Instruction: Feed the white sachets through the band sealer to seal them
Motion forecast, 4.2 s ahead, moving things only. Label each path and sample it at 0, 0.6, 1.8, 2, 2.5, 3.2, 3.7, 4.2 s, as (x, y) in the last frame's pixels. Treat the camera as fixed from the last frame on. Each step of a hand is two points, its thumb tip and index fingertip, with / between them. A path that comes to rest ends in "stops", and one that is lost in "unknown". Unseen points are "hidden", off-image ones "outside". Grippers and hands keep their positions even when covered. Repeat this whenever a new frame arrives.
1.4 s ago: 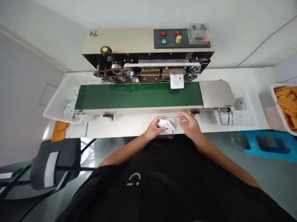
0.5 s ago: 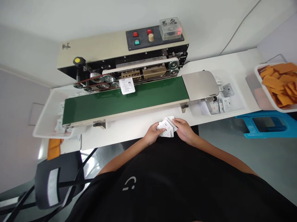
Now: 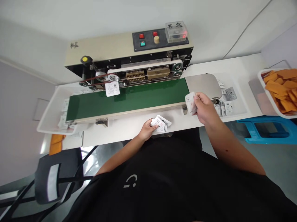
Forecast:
white sachet with red print: (191, 103) (180, 77) (132, 88) (132, 88) (132, 88) (132, 88) (132, 88) hidden
white sachet with black text: hidden hidden (167, 113) (172, 105) (184, 80) (58, 110) stops
right hand: (192, 95)/(192, 100) (181, 77)/(184, 75) (174, 115)/(174, 113) (182, 107)/(181, 102) (194, 81)/(193, 76) (165, 122)/(164, 119) (163, 125)/(164, 125) (162, 121)/(162, 124)

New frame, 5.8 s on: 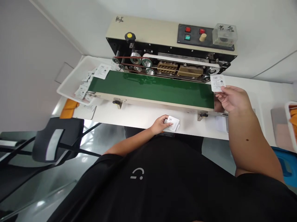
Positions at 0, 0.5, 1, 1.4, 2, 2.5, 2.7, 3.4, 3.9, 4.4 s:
stack of white sachets: (173, 123) (171, 123) (169, 119) (168, 117) (168, 117) (169, 118) (169, 119) (169, 119) hidden hidden
white sachet with black text: (218, 83) (202, 74) (202, 74) (202, 74) (202, 74) (202, 74) (202, 74) (202, 74) hidden hidden
white sachet with black text: hidden hidden hidden (179, 120) (223, 103) (226, 91) (224, 83) (200, 79) stops
white sachet with red print: hidden hidden hidden hidden hidden hidden hidden hidden (169, 120) (194, 104)
left hand: (173, 124)/(170, 121) (172, 123)/(169, 120) (170, 119)/(166, 117) (169, 117)/(165, 116) (169, 118)/(166, 115) (169, 118)/(165, 116) (169, 118)/(165, 116) (170, 119)/(166, 117) (170, 120)/(167, 118) (169, 121)/(169, 119)
right hand: (219, 88)/(219, 89) (209, 93)/(206, 94) (172, 126)/(170, 126) (179, 122)/(177, 123) (224, 106)/(225, 103) (229, 93)/(231, 93) (228, 86)/(231, 88) (205, 94)/(207, 93) (173, 127)/(176, 124) (198, 113)/(196, 113)

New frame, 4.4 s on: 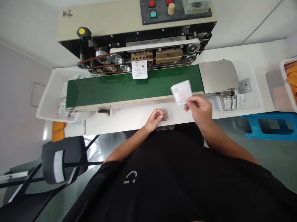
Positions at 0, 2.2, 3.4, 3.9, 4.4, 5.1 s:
white sachet with red print: (182, 93) (76, 83) (76, 83) (76, 83) hidden hidden
stack of white sachets: hidden hidden (287, 71) (171, 114) (168, 111) (162, 110)
left hand: (162, 117)/(162, 114) (163, 115)/(162, 114) (164, 116)/(163, 115) (170, 123)/(167, 111) (167, 116)/(164, 108) (162, 113)/(158, 107)
right hand: (187, 102)/(186, 102) (225, 74)/(230, 76) (266, 74)/(287, 59) (170, 118)/(171, 111) (169, 113)/(170, 108) (194, 97)/(196, 91)

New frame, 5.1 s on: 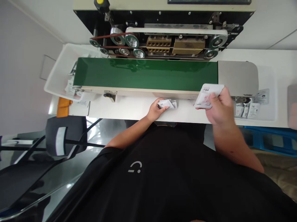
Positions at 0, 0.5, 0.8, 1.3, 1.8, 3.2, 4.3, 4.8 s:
white sachet with red print: (209, 96) (226, 61) (210, 58) (189, 57) (189, 57) (189, 57) hidden hidden
white sachet with red print: hidden hidden hidden hidden hidden (209, 58) (157, 56) (157, 56)
left hand: (168, 108)/(164, 101) (168, 108)/(164, 102) (168, 108)/(164, 101) (168, 108)/(165, 102) (170, 112)/(166, 104) (171, 112)/(168, 107) stops
right hand: (207, 95)/(209, 90) (225, 68)/(227, 69) (210, 64)/(213, 63) (197, 60)/(196, 66) (171, 112)/(173, 109) (212, 61)/(216, 58) (177, 107)/(178, 109) (190, 104)/(191, 99)

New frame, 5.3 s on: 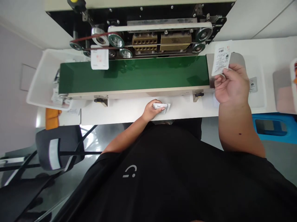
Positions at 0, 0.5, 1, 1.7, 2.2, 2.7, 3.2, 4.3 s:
white sachet with black text: (221, 59) (209, 49) (184, 53) (184, 53) (184, 53) (184, 53) (184, 53) hidden
white sachet with black text: hidden hidden hidden hidden (208, 65) (206, 53) (181, 55) (181, 55)
white sachet with black text: hidden hidden hidden hidden hidden hidden (160, 109) (210, 49)
left hand: (165, 109)/(160, 106) (164, 109)/(160, 106) (164, 108)/(160, 105) (165, 113)/(161, 108) (164, 111)/(161, 107) (164, 111)/(161, 107) (159, 105)/(160, 105) (161, 106)/(158, 109)
right hand: (221, 70)/(227, 68) (212, 58)/(216, 53) (190, 87)/(192, 85) (166, 109)/(167, 109) (209, 70)/(215, 66) (209, 58)/(210, 53) (192, 87)/(191, 86) (214, 61)/(213, 60)

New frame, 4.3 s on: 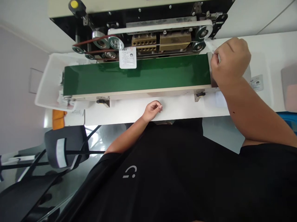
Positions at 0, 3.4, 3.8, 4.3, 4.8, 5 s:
stack of white sachets: hidden (251, 66) (264, 64) (280, 59) outside (263, 68)
left hand: (162, 106)/(159, 109) (164, 106)/(161, 107) (165, 106)/(161, 107) (165, 107)/(161, 108) (169, 112)/(166, 112) (172, 115)/(171, 110)
right hand: (215, 59)/(214, 59) (247, 70)/(250, 70) (262, 72)/(265, 70) (276, 64)/(281, 67) outside (261, 86)/(262, 74)

